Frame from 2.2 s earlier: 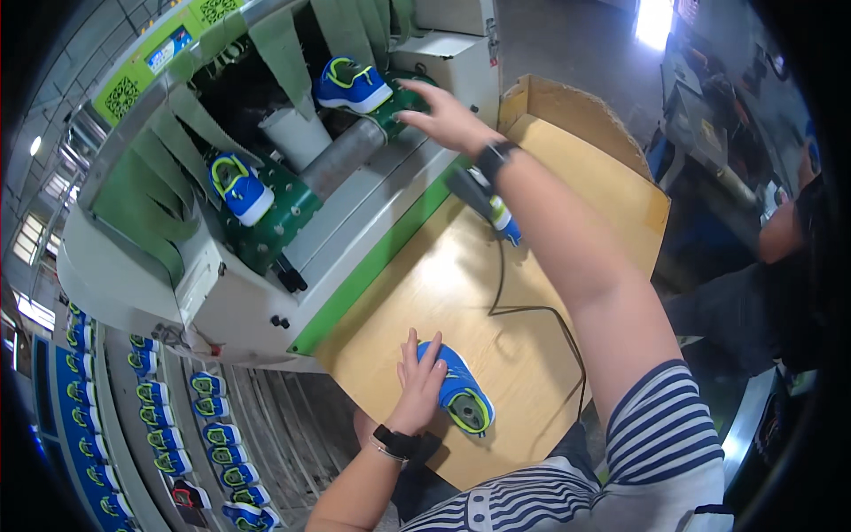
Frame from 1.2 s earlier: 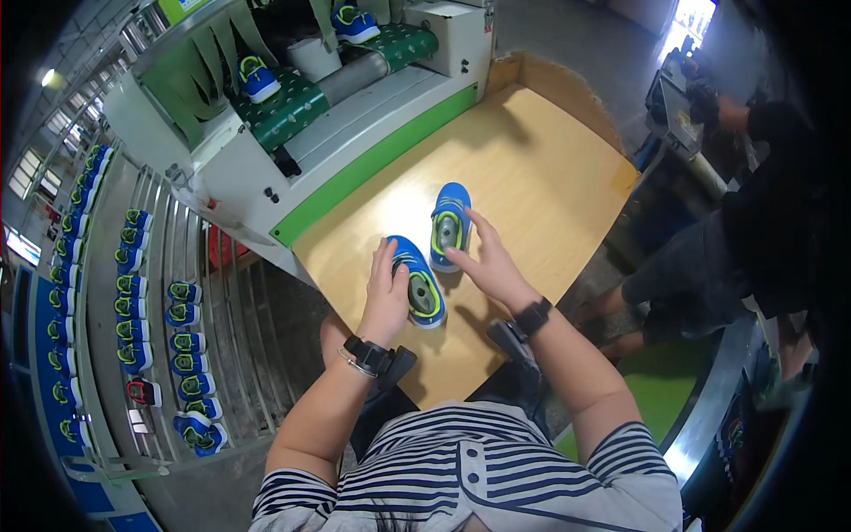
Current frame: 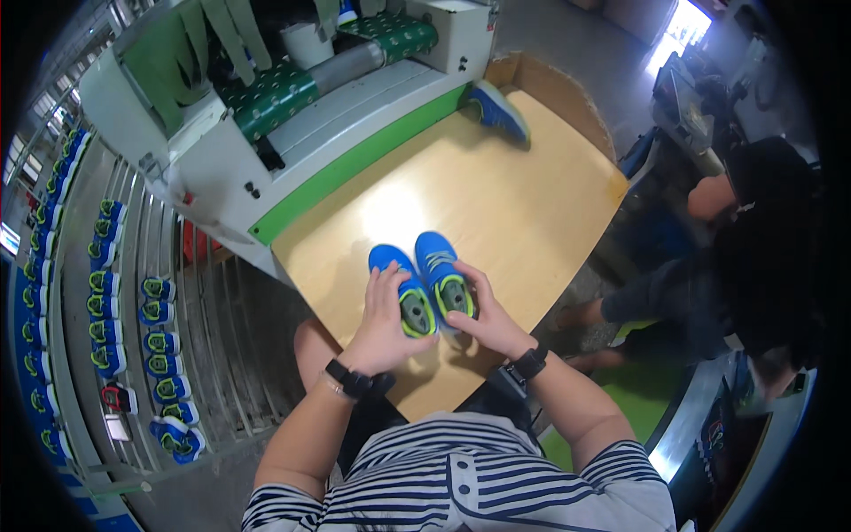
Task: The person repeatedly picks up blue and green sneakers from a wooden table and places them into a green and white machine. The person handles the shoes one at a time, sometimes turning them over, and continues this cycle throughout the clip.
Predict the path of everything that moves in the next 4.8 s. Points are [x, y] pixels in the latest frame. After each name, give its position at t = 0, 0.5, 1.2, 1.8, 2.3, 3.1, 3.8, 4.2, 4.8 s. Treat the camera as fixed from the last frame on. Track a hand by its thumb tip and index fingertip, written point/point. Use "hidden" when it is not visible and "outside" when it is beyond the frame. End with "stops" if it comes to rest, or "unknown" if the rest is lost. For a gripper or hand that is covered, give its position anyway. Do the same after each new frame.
blue and green sneaker: [447, 282] [460, 281] [460, 281] [446, 276] [376, 3] [359, 10] [359, 10] hidden hidden
blue and green sneaker: [500, 113] [500, 113] [453, 213] [260, 64] [248, 57] [248, 57] [248, 57] [248, 57] hidden
blue and green sneaker: hidden hidden hidden hidden hidden [449, 143] [449, 148] [470, 234] [289, 125]
left hand: [432, 336]/[405, 275] [439, 350]/[414, 282] [461, 291]/[424, 195] [285, 72]/[236, 61] [376, 250]/[343, 217] [374, 256]/[345, 227] [380, 258]/[353, 227] [373, 253]/[340, 208] [331, 152]/[249, 110]
right hand: [446, 317]/[456, 268] [538, 131]/[565, 123] [476, 152]/[473, 162] [453, 319]/[471, 264] [398, 19]/outside [481, 329]/[483, 284] [472, 165]/[486, 146] [472, 169]/[486, 182] [404, 342]/[412, 278]

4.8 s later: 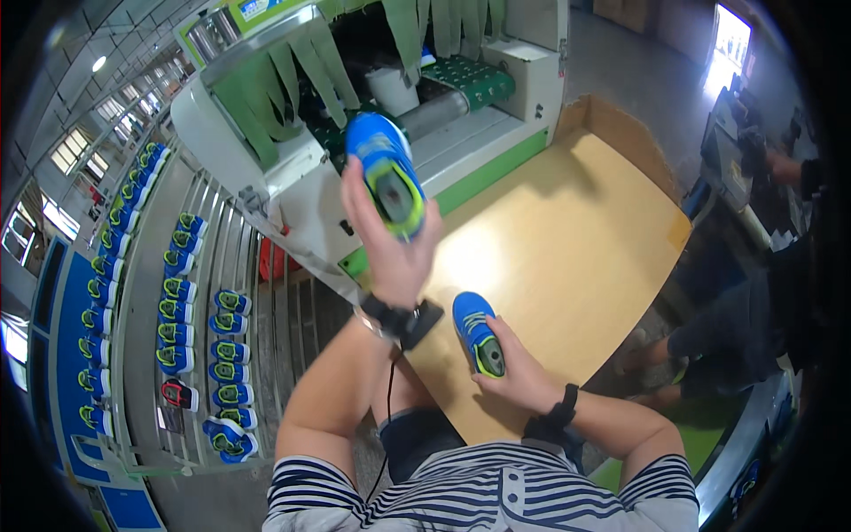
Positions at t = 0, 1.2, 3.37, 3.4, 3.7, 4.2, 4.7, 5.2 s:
blue and green sneaker: [480, 335] [439, 61] [439, 61] [439, 61] hidden hidden hidden hidden
blue and green sneaker: [386, 174] [312, 91] stops
blue and green sneaker: hidden [600, 147] [481, 308] [481, 309] [480, 309] [474, 312] [469, 308] [433, 295]
right hand: [477, 376]/[491, 318] [574, 156]/[585, 142] [553, 306]/[539, 299] [553, 306]/[539, 299] [553, 306]/[538, 305] [545, 317]/[531, 320] [546, 319]/[530, 319] [507, 211]/[514, 179]

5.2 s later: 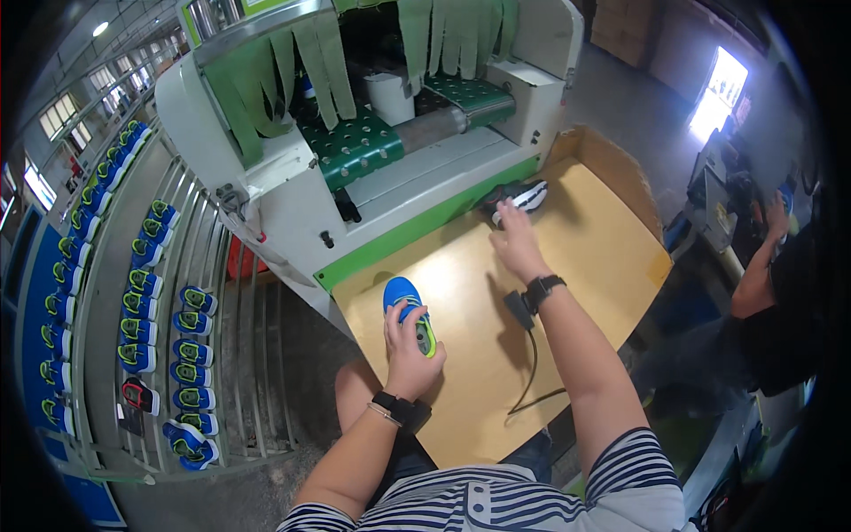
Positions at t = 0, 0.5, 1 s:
black sneaker with red laces: [515, 201] [546, 225] [475, 361]
right hand: [491, 235]/[500, 204] [534, 226]/[559, 204] [493, 357]/[502, 316]

